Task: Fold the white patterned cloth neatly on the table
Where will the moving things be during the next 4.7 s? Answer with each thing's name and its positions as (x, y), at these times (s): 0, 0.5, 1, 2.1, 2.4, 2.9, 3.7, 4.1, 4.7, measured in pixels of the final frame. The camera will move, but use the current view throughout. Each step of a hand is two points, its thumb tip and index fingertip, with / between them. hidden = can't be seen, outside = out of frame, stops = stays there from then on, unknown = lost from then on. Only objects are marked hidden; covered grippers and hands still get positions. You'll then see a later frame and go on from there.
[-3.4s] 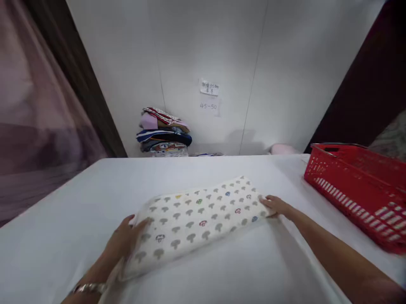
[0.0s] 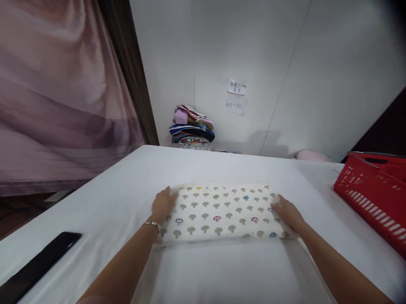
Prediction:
white mushroom-patterned cloth: (225, 211) (224, 210) (234, 210) (252, 215) (255, 222) stops
left hand: (176, 191)/(170, 188) (181, 205)/(176, 206) (198, 217)/(193, 217) (232, 249)/(227, 255) (230, 244)/(229, 252) (227, 248)/(229, 258) (232, 246)/(231, 249) (229, 248)/(229, 252) (231, 247)/(231, 256)
right hand: (272, 203)/(277, 194) (272, 175)/(272, 172) (263, 200)/(270, 195) (279, 253)/(276, 234) (240, 264)/(237, 254) (238, 257)/(237, 260) (242, 257)/(239, 259) (241, 257)/(238, 259) (235, 257)/(236, 260)

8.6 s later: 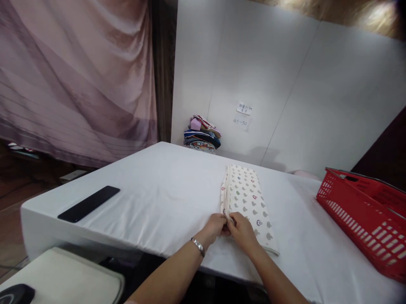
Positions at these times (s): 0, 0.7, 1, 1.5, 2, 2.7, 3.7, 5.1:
left hand: (229, 222)/(232, 222) (230, 214)/(227, 222) (230, 220)/(226, 225) (227, 222)/(228, 227) stops
right hand: (230, 219)/(228, 220) (230, 221)/(229, 229) (236, 200)/(232, 200) (232, 186)/(228, 184) (233, 187)/(230, 187) unknown

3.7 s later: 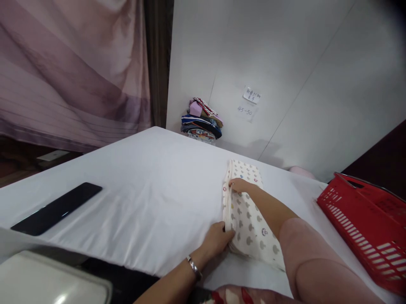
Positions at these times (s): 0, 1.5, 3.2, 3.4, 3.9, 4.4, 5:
left hand: (232, 232)/(231, 236) (231, 232)/(230, 233) (226, 203)/(228, 208) (225, 203)/(226, 203) (226, 200)/(227, 204) (226, 202)/(227, 206) (225, 201)/(222, 199)
right hand: (235, 190)/(229, 189) (231, 197)/(226, 195) (232, 202)/(232, 191) (234, 203)/(232, 191) (234, 202)/(232, 191) (234, 203)/(231, 191) (234, 218)/(228, 206)

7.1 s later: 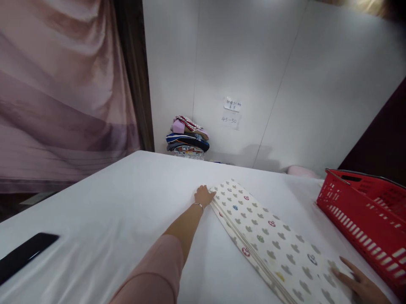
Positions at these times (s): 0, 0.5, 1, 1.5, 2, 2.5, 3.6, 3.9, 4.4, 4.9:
white mushroom-patterned cloth: (270, 241) (260, 236) (227, 234) (225, 246) (221, 250) (219, 252) (220, 249) (223, 246) (224, 242) (224, 234)
left hand: (214, 192)/(208, 188) (196, 201)/(196, 200) (154, 245)/(150, 242) (134, 260)/(137, 256) (143, 265)/(146, 269) (145, 255)/(145, 262) (136, 266)/(140, 264) (148, 240)/(150, 237) (173, 206)/(170, 211) (172, 201)/(171, 201)

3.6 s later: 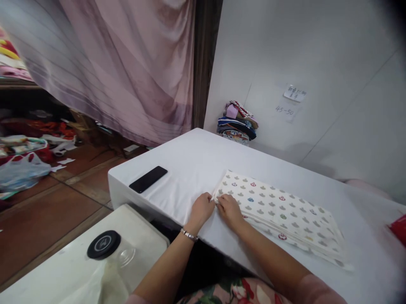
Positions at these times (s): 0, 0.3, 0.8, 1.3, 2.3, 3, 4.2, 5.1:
white mushroom-patterned cloth: (277, 213) (278, 212) (276, 211) (275, 206) (270, 204) (273, 205) (275, 207) (266, 201)
left hand: (211, 201)/(212, 201) (217, 189)/(216, 188) (230, 173)/(226, 176) (229, 169)/(226, 170) (253, 209)/(252, 208) (255, 213)/(252, 214) (227, 204)/(232, 202) (227, 199)/(227, 198)
right hand: (218, 202)/(216, 203) (219, 206)/(215, 201) (226, 214)/(222, 199) (223, 215)/(223, 199) (295, 240)/(285, 230) (280, 225)/(273, 225) (280, 230)/(273, 224) (277, 226)/(272, 221)

